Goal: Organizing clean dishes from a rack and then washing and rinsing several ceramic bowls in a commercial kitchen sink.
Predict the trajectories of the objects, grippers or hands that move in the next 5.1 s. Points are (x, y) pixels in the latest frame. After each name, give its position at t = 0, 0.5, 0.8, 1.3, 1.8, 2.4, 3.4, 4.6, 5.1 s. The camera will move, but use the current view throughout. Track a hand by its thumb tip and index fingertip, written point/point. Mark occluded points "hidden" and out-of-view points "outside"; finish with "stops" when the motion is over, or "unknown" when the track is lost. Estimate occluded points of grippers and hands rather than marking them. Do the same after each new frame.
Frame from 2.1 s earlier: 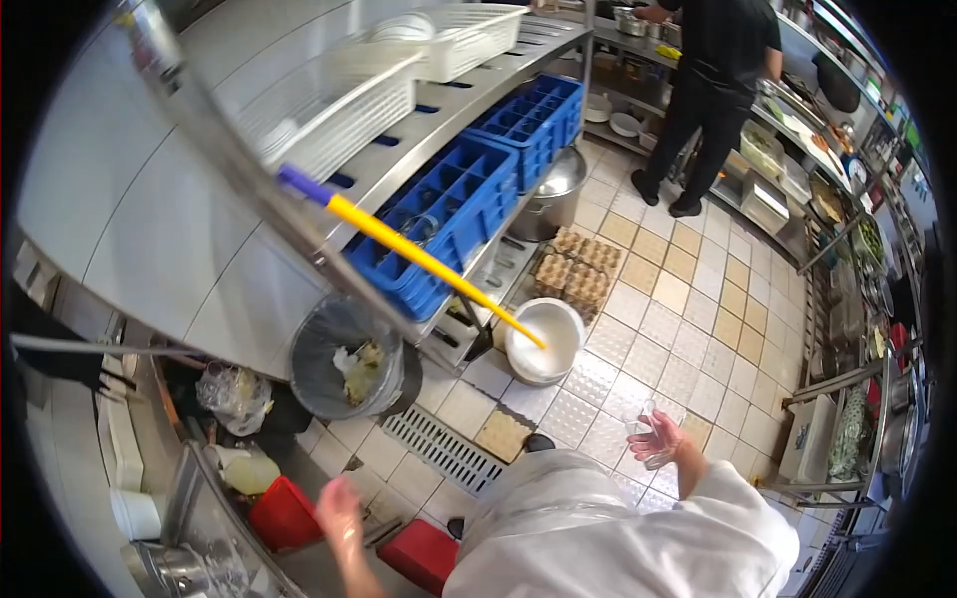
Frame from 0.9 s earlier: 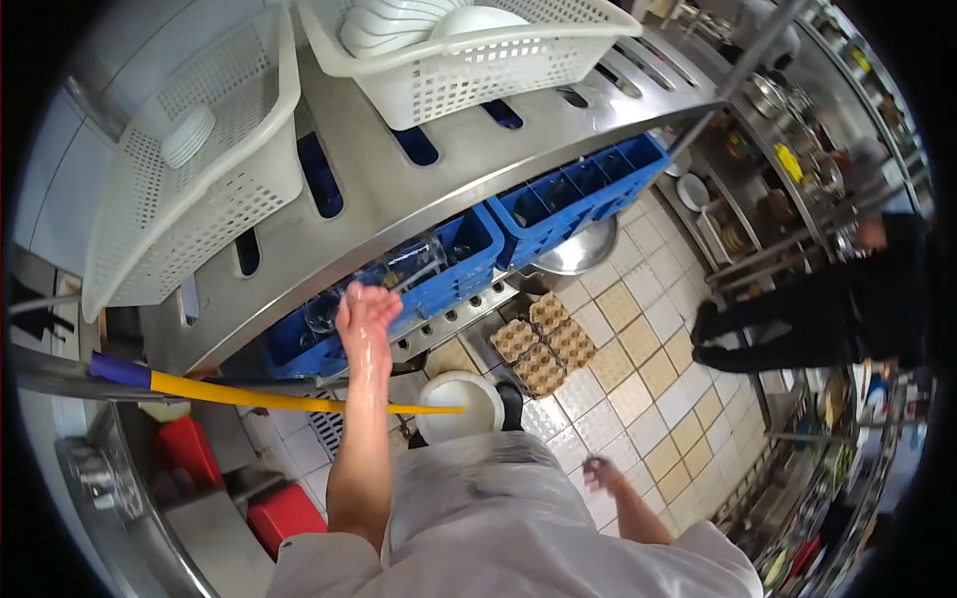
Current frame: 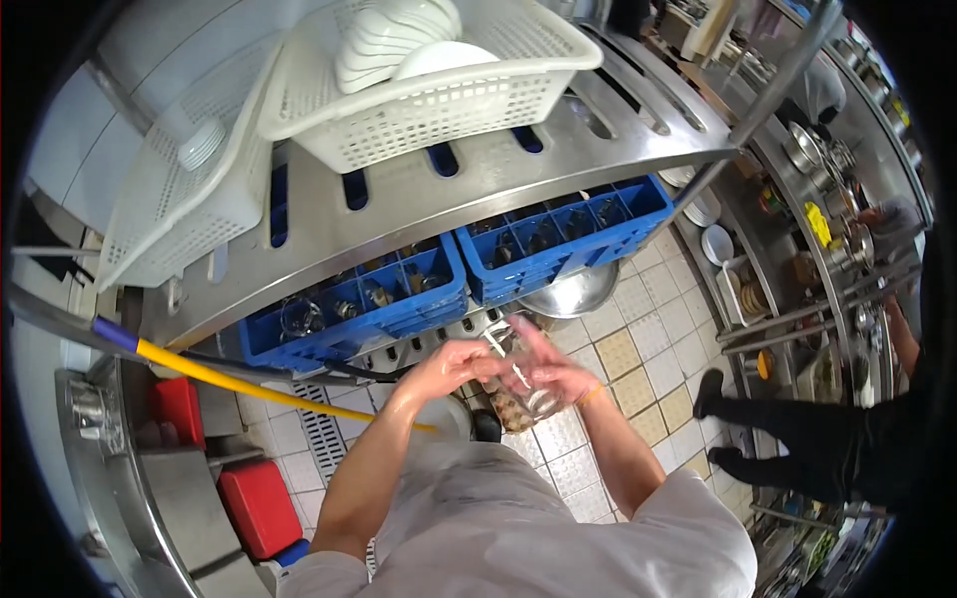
clear drinking glass: (523, 371) (515, 296) hidden hidden hidden hidden hidden hidden hidden
stack of white square bowls: (446, 61) (446, 61) (446, 61) (446, 61) (446, 61) (446, 61) (438, 85) outside (737, 352)
small stack of white square bowls: (416, 18) (416, 18) (416, 18) (416, 18) (416, 18) (416, 18) (398, 28) (633, 83) (733, 360)
left hand: (494, 365)/(487, 375) (346, 409)/(343, 387) (359, 574)/(364, 578) (348, 567)/(348, 565) (326, 534)/(327, 526) (438, 210)/(425, 183) (459, 41)/(412, 58) (685, 45)/outside (737, 404)/(760, 386)
right hand: (533, 373)/(514, 315) (562, 250)/(546, 249) (555, 188)/(555, 189) (497, 244)/(509, 232) (550, 503)/(565, 489) (655, 255)/(683, 206) (397, 44)/(356, 12) (687, 92)/(665, 65) (732, 347)/(723, 332)

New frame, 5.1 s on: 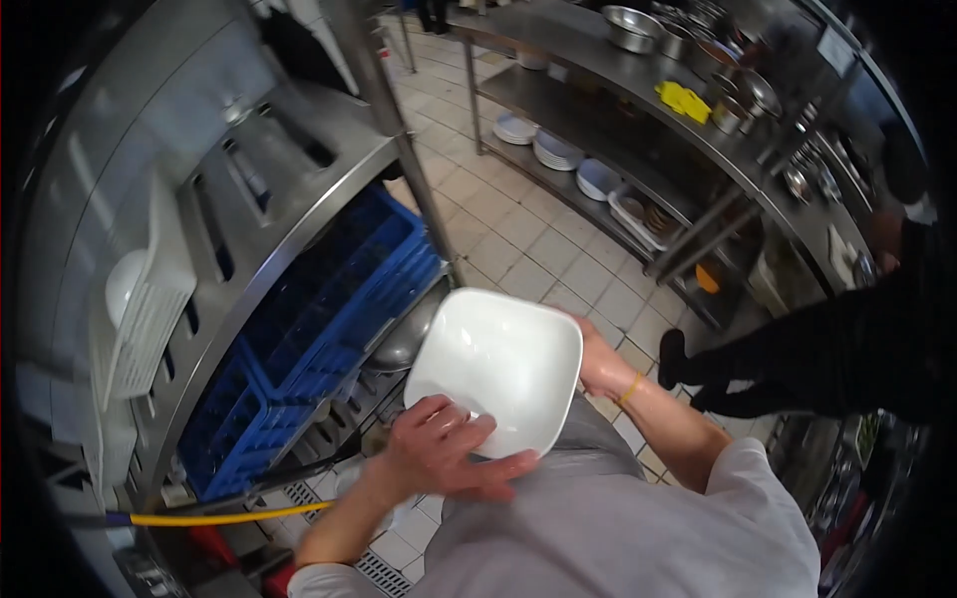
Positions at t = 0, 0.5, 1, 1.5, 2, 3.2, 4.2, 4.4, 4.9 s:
stack of white square bowls: (495, 372) (614, 266) (620, 160) (633, 149) (643, 139) stops
small stack of white square bowls: (499, 383) (613, 270) (620, 160) (632, 152) (641, 146) stops
tall stack of white square bowls: (127, 287) hidden hidden hidden hidden (114, 302) (28, 309) (27, 315) (521, 380)
left hand: (505, 462)/(526, 436) (576, 282)/(573, 251) (602, 157)/(602, 147) (630, 156)/(631, 154) (540, 229)/(531, 224) (93, 296)/(117, 305) unknown
right hand: (533, 340)/(520, 320) (659, 246)/(633, 250) (651, 155)/(631, 158) (673, 184)/(674, 194) (635, 154)/(644, 155) (99, 284)/(121, 249) (43, 226)/(44, 262) (65, 208)/(45, 246) (557, 374)/(557, 324)

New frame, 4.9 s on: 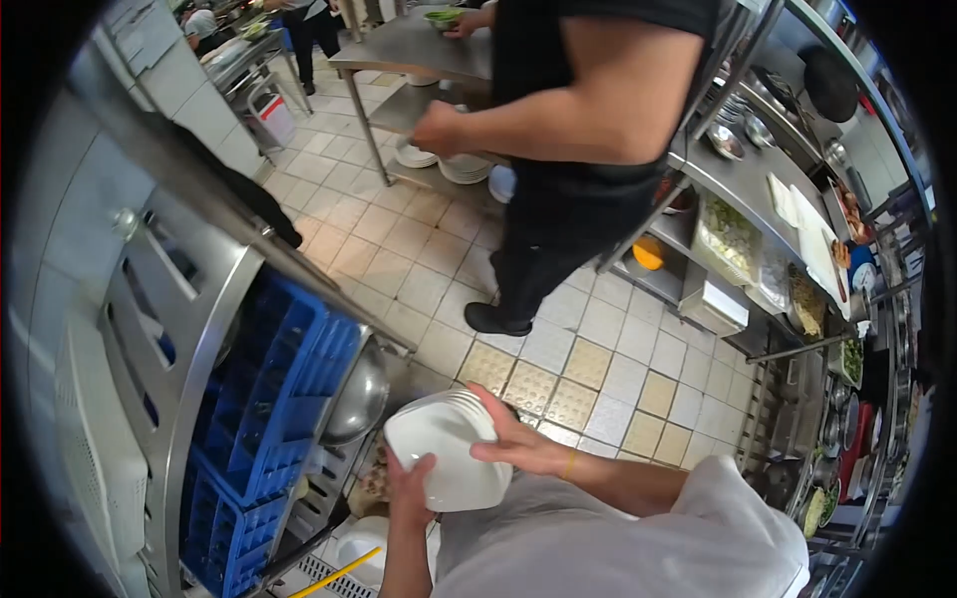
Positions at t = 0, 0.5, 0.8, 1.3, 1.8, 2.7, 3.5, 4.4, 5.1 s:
tall stack of white square bowls: (447, 450) (554, 369) (481, 329) (422, 326) (471, 190) (559, 132) hidden hidden hidden
left hand: (432, 461)/(406, 429) (486, 354)/(524, 342) (423, 326)/(439, 306) (394, 341)/(387, 308) (453, 198)/(439, 191) (497, 135)/(480, 138) (479, 594)/(478, 592) outside unknown
right hand: (476, 446)/(470, 385) (582, 363)/(583, 321) (519, 331)/(507, 295) (450, 318)/(448, 299) (489, 198)/(485, 198) (559, 145)/(549, 157) (428, 349)/(430, 346) unknown

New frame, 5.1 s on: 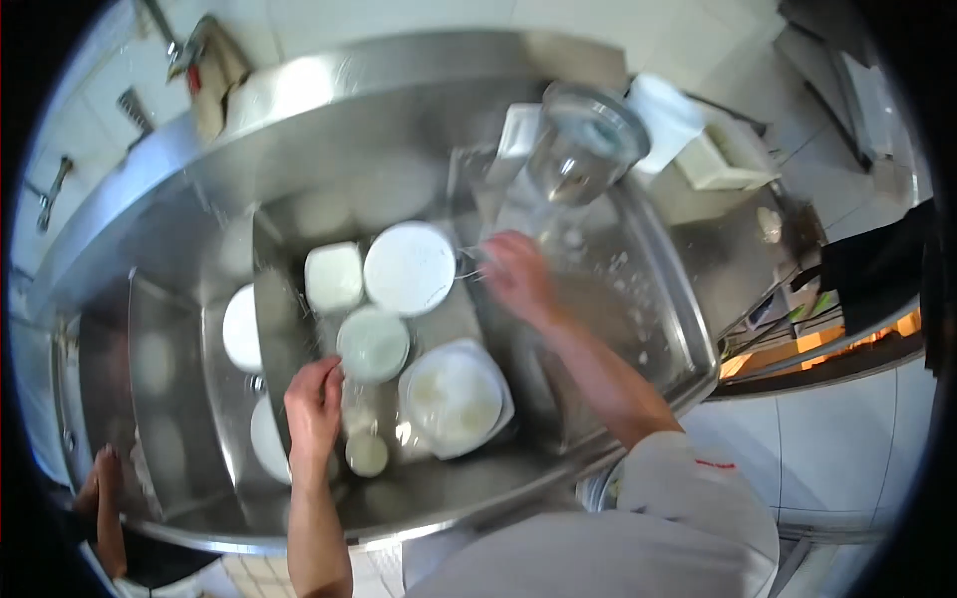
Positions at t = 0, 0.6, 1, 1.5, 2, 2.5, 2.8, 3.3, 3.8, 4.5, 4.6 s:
blue scouring cloth: hidden (547, 82) (388, 389) (391, 400) (318, 334) (416, 392) (511, 366) (616, 331) (455, 360) (394, 394) (390, 398)
round white bowl: (455, 395) (455, 395) (444, 401) (428, 431) (355, 333) (392, 257) (420, 323) (604, 233) (740, 246) (719, 243) (719, 243)
left hand: (332, 366)/(333, 355) (363, 294)/(371, 282) (395, 394)/(385, 378) (405, 406)/(388, 379) (363, 354)/(339, 319) (381, 351)/(375, 315) (376, 341)/(397, 303) (606, 304)/(590, 279) (454, 363)/(452, 353) (415, 407)/(401, 383) (408, 401)/(387, 380)
right hand: (488, 259)/(489, 232) (536, 75)/(538, 81) (456, 356)/(459, 356) (450, 392)/(439, 388) (383, 296)/(388, 267) (449, 293)/(467, 258) (489, 291)/(480, 283) (648, 273)/(635, 268) (730, 257)/(722, 258) (493, 378)/(495, 364) (476, 379)/(475, 360)

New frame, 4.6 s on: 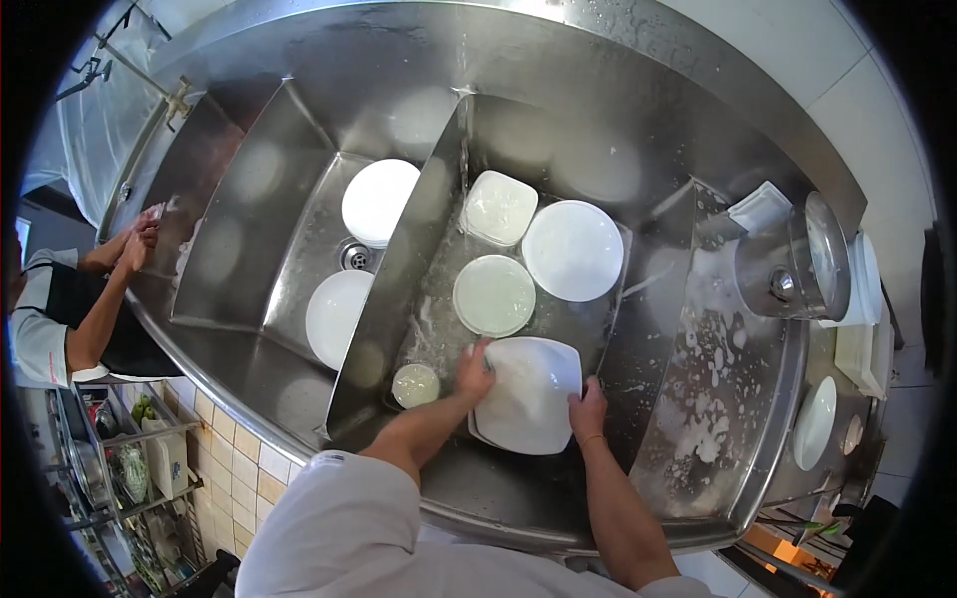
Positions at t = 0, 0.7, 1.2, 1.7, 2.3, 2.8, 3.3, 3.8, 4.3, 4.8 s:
blue scouring cloth: (481, 356) (603, 242) (624, 362) (709, 277) (556, 338) (483, 371) (514, 343) (562, 298) (624, 235) (822, 290)
large white square bowl: (526, 393) (653, 331) (683, 240) (724, 333) (748, 399) stops
large white square bowl: hidden (538, 409) (538, 409) (538, 409) (538, 409) (531, 397) (532, 396) (498, 374) (608, 379) (652, 390)
left hand: (494, 370)/(490, 338) (620, 275)/(628, 248) (626, 302)/(615, 261) (715, 302)/(728, 266) (574, 316)/(558, 322) (487, 382)/(482, 368) (489, 384)/(483, 371) (463, 363)/(468, 353) (639, 230)/(632, 220) (837, 296)/(829, 286)
right hand: (570, 397)/(581, 379) (679, 364)/(693, 342) (700, 306)/(695, 305) (730, 366)/(723, 360) (767, 417)/(780, 415) (571, 410)/(579, 406) (563, 373)/(573, 366) (529, 346)/(546, 339) (656, 400)/(669, 355) (675, 397)/(672, 369)

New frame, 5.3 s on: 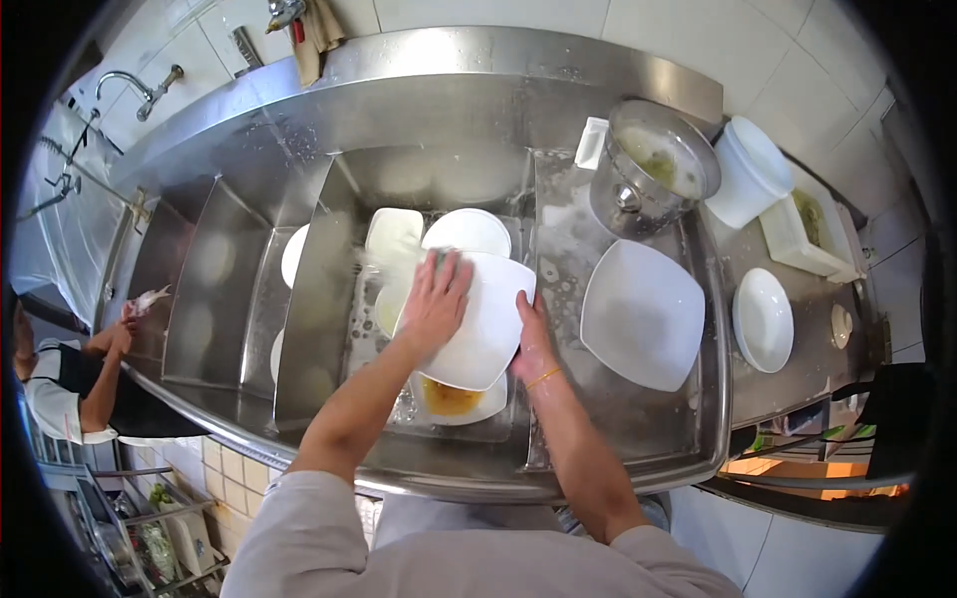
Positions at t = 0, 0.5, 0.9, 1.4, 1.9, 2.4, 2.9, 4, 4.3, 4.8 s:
blue scouring cloth: (440, 269) (416, 275) (393, 281) (390, 191) (480, 291) (375, 319) (406, 369) (327, 238) (385, 240) (312, 90)
large white square bowl: (476, 320) (429, 228) (431, 174) (488, 206) (648, 275) (641, 304) stops
white square bowl with sauce stains: (459, 396) (459, 396) (459, 396) (459, 396) (459, 396) (459, 396) (446, 368) (344, 226) (354, 263) (443, 305)
left hand: (464, 299)/(464, 262) (401, 275)/(402, 260) (399, 264)/(365, 229) (366, 204)/(384, 160) (458, 277)/(480, 255) (382, 327)/(385, 320) (409, 374)/(406, 379) (324, 253)/(329, 230) (395, 267)/(396, 237) (318, 103)/(312, 90)
right hand: (518, 291)/(512, 281) (450, 258)/(493, 232) (456, 226)/(468, 218) (518, 255)/(513, 247) (690, 312)/(691, 305) (671, 321)/(697, 313) (490, 362)/(496, 359) (360, 256)/(394, 242) (399, 257)/(415, 246) (477, 301)/(499, 290)

